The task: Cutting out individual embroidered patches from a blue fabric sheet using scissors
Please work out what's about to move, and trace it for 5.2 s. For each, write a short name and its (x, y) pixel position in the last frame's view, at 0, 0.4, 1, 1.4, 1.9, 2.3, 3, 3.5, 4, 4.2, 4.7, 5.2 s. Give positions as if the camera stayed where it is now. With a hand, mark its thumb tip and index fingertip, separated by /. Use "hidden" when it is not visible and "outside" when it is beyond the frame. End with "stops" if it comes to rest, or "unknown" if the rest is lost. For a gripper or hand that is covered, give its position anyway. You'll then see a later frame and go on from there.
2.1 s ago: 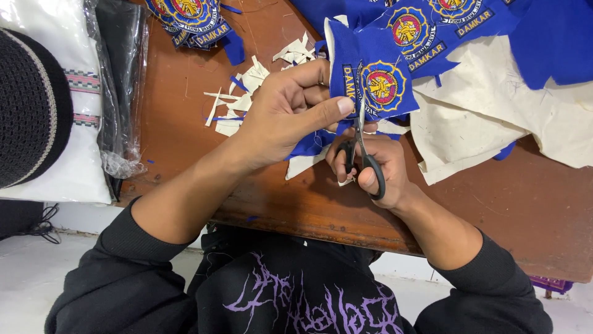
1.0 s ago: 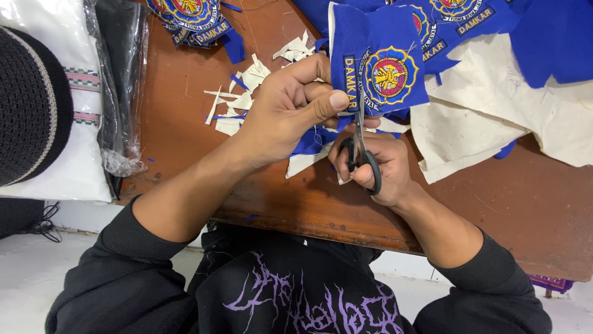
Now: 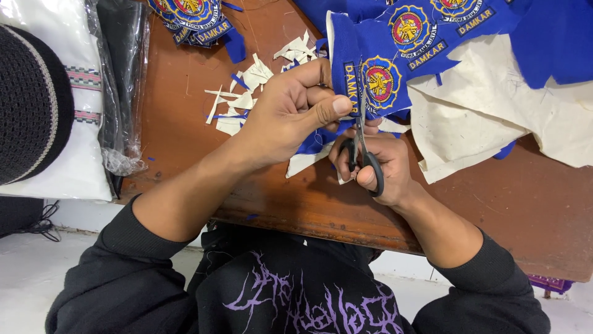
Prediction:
blue fabric piece with one embroidered DAMKAR patch: (373, 72) (377, 67) (379, 66) (377, 66) (373, 62) (379, 61) (379, 61) (379, 60) (379, 58) (379, 58) (380, 59) (382, 62)
left hand: (348, 103)/(355, 91) (347, 102)/(355, 88) (343, 89)/(354, 92) (343, 90)/(358, 97) (340, 87)/(359, 91) (338, 90)/(359, 93) (334, 85)/(340, 109) (342, 93)/(364, 79) (343, 93)/(357, 96) (343, 92)/(364, 81) (343, 94)/(366, 81) (347, 100)/(370, 92)
right hand: (360, 176)/(347, 177) (355, 175)/(349, 178) (346, 168)/(346, 179) (357, 165)/(348, 177) (350, 166)/(349, 176) (349, 160)/(352, 172) (350, 163)/(345, 172) (358, 164)/(341, 171) (349, 160)/(344, 172) (348, 162)/(345, 172) (347, 164)/(344, 172) (358, 163)/(340, 170)

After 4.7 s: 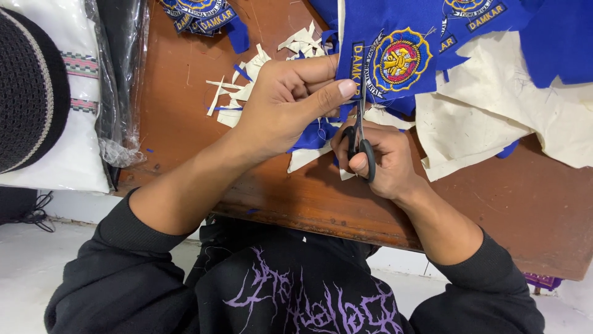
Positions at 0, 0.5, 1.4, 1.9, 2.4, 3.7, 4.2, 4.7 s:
blue fabric piece with one embroidered DAMKAR patch: (392, 53) (395, 55) (396, 58) (397, 59) (397, 62) stops
left hand: (353, 87)/(376, 75) (358, 94)/(380, 87) (355, 97)/(378, 87) (357, 98)/(373, 100) (361, 103)/(369, 115) (360, 107)/(370, 112) (360, 105)/(378, 106) (360, 105)/(381, 102)
right hand: (354, 160)/(348, 168) (365, 160)/(344, 166) (362, 164)/(346, 165) (363, 163)/(347, 167) (370, 164)/(345, 167) (372, 165)/(344, 168) (363, 166)/(345, 168) (364, 167)/(346, 167)

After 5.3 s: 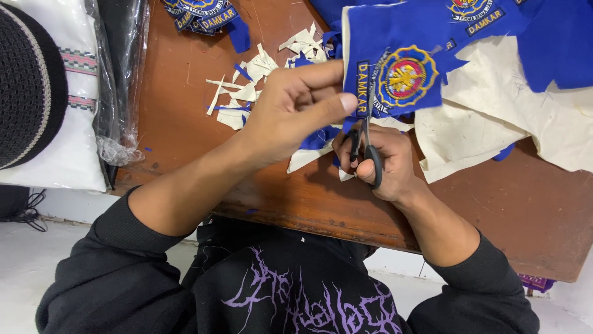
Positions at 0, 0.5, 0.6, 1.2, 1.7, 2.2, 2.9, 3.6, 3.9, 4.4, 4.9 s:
black-handled scissors: (365, 132) (355, 135) (357, 135) (355, 131) (371, 127) (398, 138) (397, 141) (395, 141) (393, 138) (395, 138) (394, 144)
blue fabric piece with one embroidered DAMKAR patch: (397, 67) (377, 62) (371, 58) (373, 55) outside (347, 9) (368, 40) (372, 62) (375, 62) (370, 54) (382, 77)
left hand: (355, 101)/(377, 83) (342, 69)/(338, 73) (340, 69)/(339, 66) (346, 61)/(345, 43) (328, 36)/(318, 1) (340, 62)/(332, 21) (353, 86)/(351, 37) (353, 86)/(349, 44) (352, 87)/(345, 55) (350, 81)/(343, 41) (365, 108)/(362, 53)
right hand: (361, 167)/(349, 170) (344, 160)/(346, 166) (344, 159)/(347, 164) (334, 142)/(359, 150) (347, 142)/(364, 145) (381, 159)/(404, 177) (385, 163)/(396, 172) (382, 166)/(391, 168) (378, 162)/(391, 163) (383, 163)/(394, 166) (385, 166)/(388, 170)

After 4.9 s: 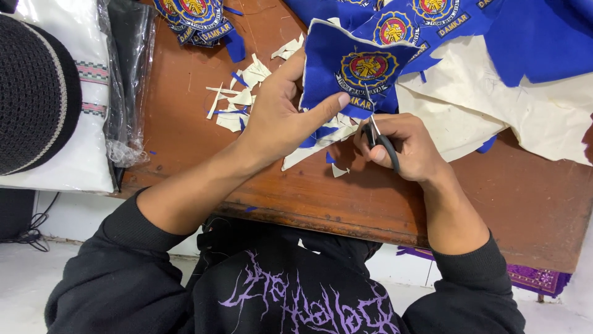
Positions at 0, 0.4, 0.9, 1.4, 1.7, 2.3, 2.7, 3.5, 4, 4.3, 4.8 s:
black-handled scissors: (377, 132) (372, 133) (369, 134) (360, 145) (361, 150) (359, 144) (364, 134) (392, 147) (375, 151) (374, 153) (364, 145)
blue fabric piece with one embroidered DAMKAR patch: (359, 70) (356, 71) (348, 88) (338, 92) (337, 94) (336, 93) (332, 80) (325, 76) (324, 79) (331, 82) (342, 87)
left hand: (347, 97)/(342, 50) (353, 105)/(339, 49) (351, 107)/(349, 97) (351, 108)/(346, 125) (348, 111)/(347, 101) (353, 114)/(348, 103) (345, 105)/(345, 87) (327, 83)/(334, 66) (335, 98)/(334, 73) (344, 108)/(345, 82) (357, 113)/(360, 118)
right hand: (369, 150)/(375, 158) (379, 155)/(358, 168) (368, 161)/(341, 159) (358, 167)/(340, 166) (341, 162)/(358, 156) (345, 142)/(372, 148) (344, 134)/(379, 143) (393, 176)/(405, 175) (378, 181)/(385, 178) (377, 184)/(375, 175) (338, 152)/(377, 143)

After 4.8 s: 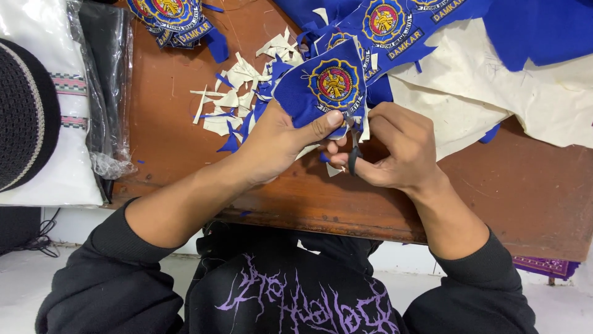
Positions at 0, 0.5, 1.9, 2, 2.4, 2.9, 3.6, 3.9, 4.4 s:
black-handled scissors: (356, 144) (351, 142) (364, 136) (364, 137) (379, 148) (366, 139) (360, 133) (370, 147) (375, 152)
blue fabric piece with one embroidered DAMKAR patch: (328, 85) (324, 86) (309, 75) (313, 77) (300, 70) (304, 77) (316, 92) (324, 83) (338, 89)
left hand: (345, 113)/(348, 117) (343, 115)/(344, 109) (332, 105)/(321, 74) (338, 113)/(323, 75) (307, 77)/(306, 70) (314, 87)/(311, 69) (323, 95)/(321, 84) (327, 109)/(318, 55) (324, 111)/(325, 64)
right hand: (329, 153)/(369, 141) (331, 154)/(371, 150) (349, 159)/(384, 163) (349, 160)/(382, 164) (367, 178)/(387, 173) (349, 160)/(387, 162) (347, 146)/(395, 154) (356, 169)/(395, 165) (363, 175)/(398, 168)

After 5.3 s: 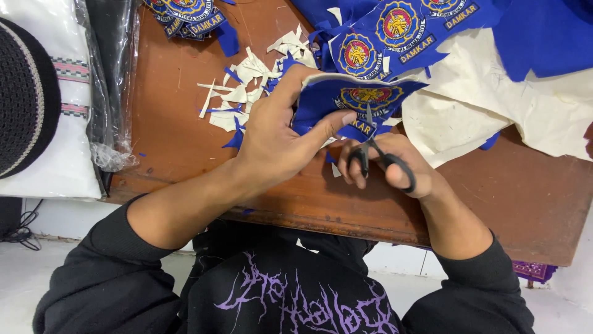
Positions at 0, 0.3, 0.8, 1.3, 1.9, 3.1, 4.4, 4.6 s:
black-handled scissors: (372, 145) (380, 150) (369, 154) (369, 162) (371, 169) (371, 169) (369, 153) (373, 151)
blue fabric piece with one embroidered DAMKAR patch: (359, 100) (351, 109) (341, 108) (342, 114) (342, 118) (347, 118) (333, 125) (334, 125)
left hand: (349, 113)/(335, 82) (357, 131)/(315, 128) (353, 119)/(346, 121) (357, 125)/(335, 156) (357, 128)/(336, 157) (358, 131)/(343, 151) (361, 122)/(345, 140) (360, 125)/(344, 135)
right hand: (391, 171)/(364, 186) (374, 176)/(361, 173) (376, 175)/(342, 181) (371, 178)/(338, 173) (373, 183)/(336, 178) (375, 181)/(339, 182) (363, 174)/(346, 176) (373, 174)/(354, 182)

